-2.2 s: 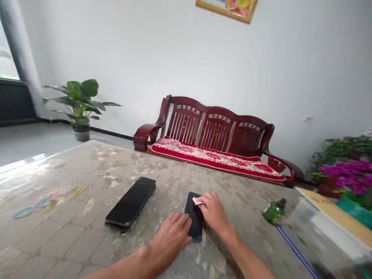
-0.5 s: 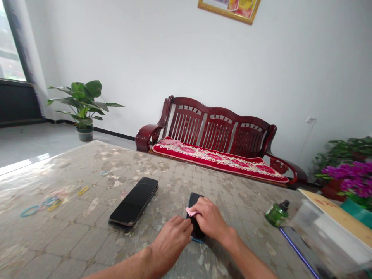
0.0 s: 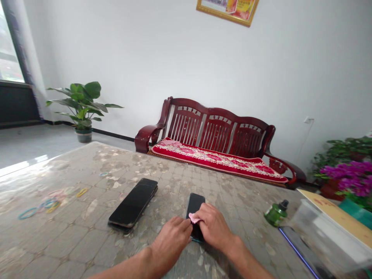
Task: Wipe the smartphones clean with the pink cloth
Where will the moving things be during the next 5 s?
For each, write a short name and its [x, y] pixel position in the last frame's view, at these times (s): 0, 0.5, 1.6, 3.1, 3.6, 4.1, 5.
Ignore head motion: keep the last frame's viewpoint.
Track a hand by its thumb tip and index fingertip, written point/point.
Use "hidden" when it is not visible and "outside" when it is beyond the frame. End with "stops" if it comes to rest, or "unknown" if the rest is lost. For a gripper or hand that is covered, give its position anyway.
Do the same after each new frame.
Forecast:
small pink cloth: [194, 218] [194, 213] [194, 215] [212, 201] stops
black smartphone with blue edge: [195, 218] [195, 218] [195, 218] [198, 213] [199, 215] [209, 213] [318, 259]
left hand: [190, 236]/[190, 236] [191, 234]/[188, 238] [189, 231]/[187, 235] [193, 206]/[187, 196] unknown
right hand: [199, 216]/[195, 223] [198, 211]/[195, 218] [198, 213]/[195, 221] [205, 219]/[200, 211] [198, 216]/[198, 211] unknown

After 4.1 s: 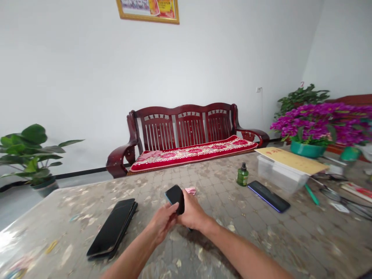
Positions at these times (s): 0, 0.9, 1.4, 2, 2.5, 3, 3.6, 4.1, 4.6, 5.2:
black smartphone with blue edge: [177, 203] [269, 194] [266, 192] [266, 193] [266, 192] [266, 193] stops
left hand: [182, 201]/[182, 202] [176, 222]/[179, 218] [175, 224]/[179, 221] [175, 224]/[180, 223] [175, 224]/[180, 223] [175, 225]/[180, 224] [167, 223]/[175, 213] [132, 217]/[124, 203] [128, 219]/[122, 205] [127, 216]/[122, 199]

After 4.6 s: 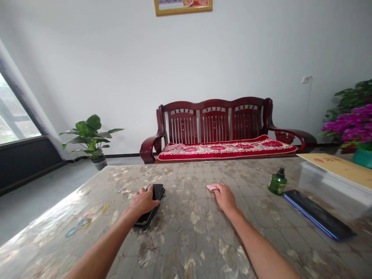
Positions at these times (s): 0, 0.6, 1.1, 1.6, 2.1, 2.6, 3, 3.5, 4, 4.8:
small pink cloth: [212, 188] [217, 183] [218, 181] [217, 182] [217, 183] [217, 183] [212, 184] [202, 194] [202, 192] [196, 188]
black smartphone: [149, 203] [151, 201] [195, 199] [201, 200] [201, 201] [201, 202] stops
left hand: [157, 201]/[152, 187] [157, 199]/[153, 182] [199, 200]/[191, 184] [205, 201]/[197, 188] [206, 200]/[198, 187] [207, 201]/[199, 192] [197, 224]/[200, 209] [195, 227]/[202, 217] [195, 219]/[201, 224] [194, 218]/[201, 225]
right hand: [215, 189]/[210, 188] [218, 183]/[214, 184] [220, 182]/[216, 183] [218, 182]/[214, 182] [217, 182]/[214, 182] [217, 182]/[214, 183] [214, 185]/[211, 185] [208, 196]/[202, 195] [208, 191]/[202, 193] [201, 186]/[197, 191]

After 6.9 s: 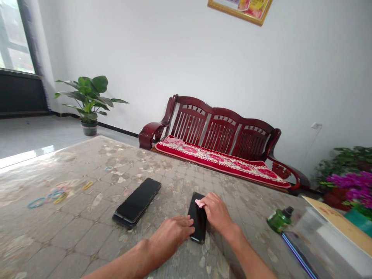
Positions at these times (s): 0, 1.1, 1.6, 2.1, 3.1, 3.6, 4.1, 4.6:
small pink cloth: [199, 203] [201, 204] [198, 192] [197, 195] [201, 200] [201, 198] [197, 197] [196, 196]
right hand: [205, 202]/[200, 207] [208, 205]/[203, 210] [201, 192]/[197, 197] [201, 196]/[197, 201] [205, 201]/[202, 207] [205, 199]/[202, 206] [202, 198]/[199, 203] [201, 197]/[198, 202]

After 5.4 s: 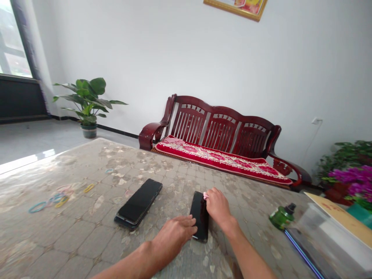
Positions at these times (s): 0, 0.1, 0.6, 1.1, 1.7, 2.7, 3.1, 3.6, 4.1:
small pink cloth: [205, 195] [204, 197] [206, 201] [204, 199] [199, 193] [195, 198] [202, 199] [202, 200] [196, 200]
right hand: [210, 197]/[206, 199] [209, 197]/[205, 201] [212, 202]/[207, 205] [209, 200]/[205, 204] [201, 193]/[199, 199] [199, 198]/[195, 204] [204, 199]/[201, 206] [205, 200]/[202, 207] [201, 200]/[196, 206]

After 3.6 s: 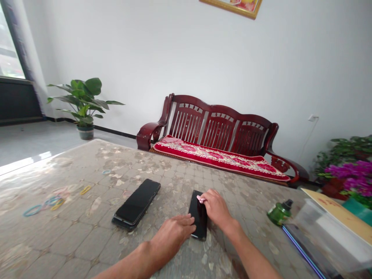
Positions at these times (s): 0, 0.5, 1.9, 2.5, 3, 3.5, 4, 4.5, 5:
small pink cloth: [201, 199] [195, 199] [219, 193] [220, 193] [210, 198] [209, 196] [203, 197] [200, 195] [196, 194]
black smartphone: [198, 215] [198, 215] [197, 214] [194, 207] [201, 231] [200, 217] stops
left hand: [193, 232]/[198, 234] [194, 232]/[198, 236] [189, 206]/[210, 204] [187, 217]/[183, 202] [186, 267]/[200, 233] [190, 239]/[198, 223] [192, 238]/[195, 238] stops
right hand: [204, 198]/[201, 206] [200, 199]/[195, 205] [220, 194]/[216, 193] [221, 194]/[217, 194] [212, 199]/[208, 201] [210, 196]/[206, 197] [208, 197]/[202, 200] [205, 196]/[199, 200] [201, 193]/[196, 200]

